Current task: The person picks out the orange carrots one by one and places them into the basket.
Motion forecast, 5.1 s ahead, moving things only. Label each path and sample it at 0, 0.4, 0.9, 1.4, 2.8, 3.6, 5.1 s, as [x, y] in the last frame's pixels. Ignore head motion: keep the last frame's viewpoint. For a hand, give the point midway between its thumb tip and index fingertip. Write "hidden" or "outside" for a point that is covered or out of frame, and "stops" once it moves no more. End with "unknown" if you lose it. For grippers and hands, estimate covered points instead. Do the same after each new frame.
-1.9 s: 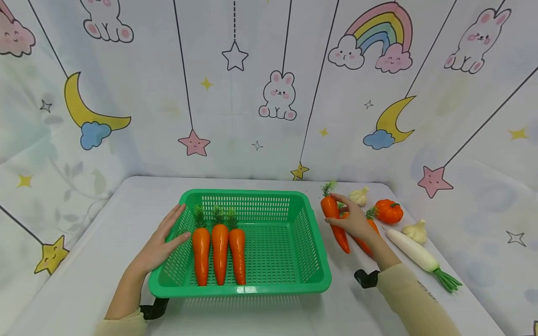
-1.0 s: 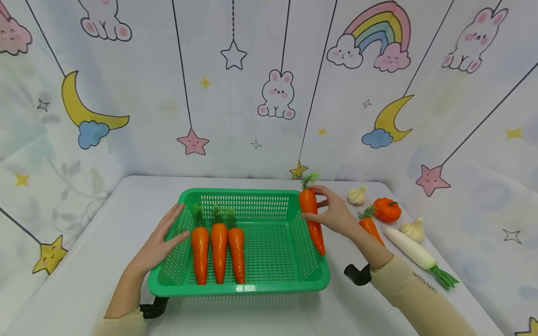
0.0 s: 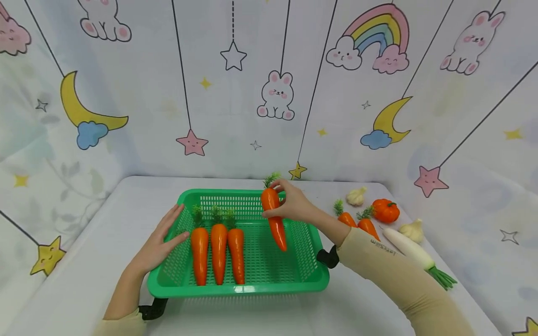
orange carrot with green top: [274, 215] [265, 220] [252, 231] [252, 244] [262, 242] stops
green plastic basket: [240, 245] [240, 245] [240, 245] [240, 245] [240, 245] [240, 245] [254, 240]
right hand: [268, 203] [258, 208] [245, 220] [245, 233] [261, 227] [302, 222] [349, 223]

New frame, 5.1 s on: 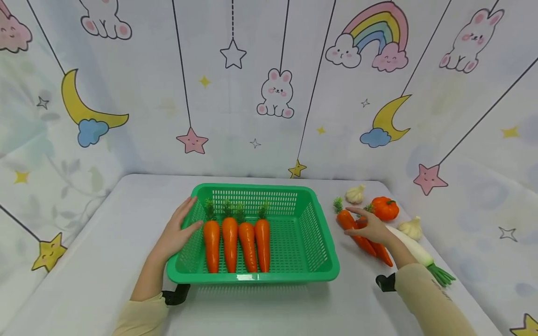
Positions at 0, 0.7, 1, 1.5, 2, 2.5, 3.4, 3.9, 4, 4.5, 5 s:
orange carrot with green top: [354, 231] [348, 230] [347, 230] [348, 225] [341, 212] [320, 211] [289, 228] [282, 240] [282, 239] [277, 242] [276, 242]
right hand: [348, 220] [344, 223] [342, 222] [344, 216] [336, 200] [316, 199] [283, 218] [276, 230] [276, 232] [277, 232] [277, 225]

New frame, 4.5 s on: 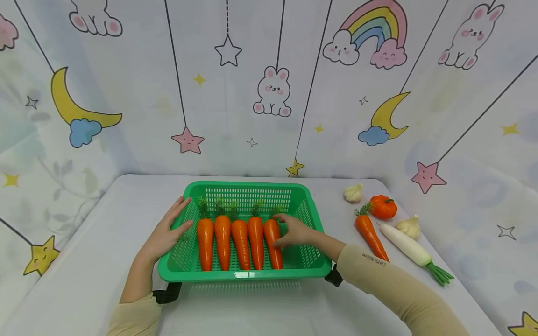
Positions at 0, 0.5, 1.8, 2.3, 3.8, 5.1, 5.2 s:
orange carrot with green top: [370, 236] [370, 236] [370, 236] [370, 236] [373, 238] [352, 222] [348, 222]
right hand: [274, 232] [273, 225] [336, 219] [355, 216] [365, 224] [349, 203] [344, 202]

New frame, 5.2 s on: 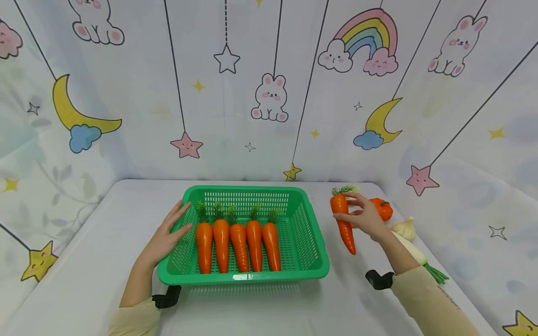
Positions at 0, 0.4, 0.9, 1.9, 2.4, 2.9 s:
orange carrot with green top: [343, 220] [328, 222] [310, 227] [292, 236] [290, 241] [288, 242]
right hand: [341, 205] [324, 205] [306, 210] [284, 225] [281, 232] [281, 232]

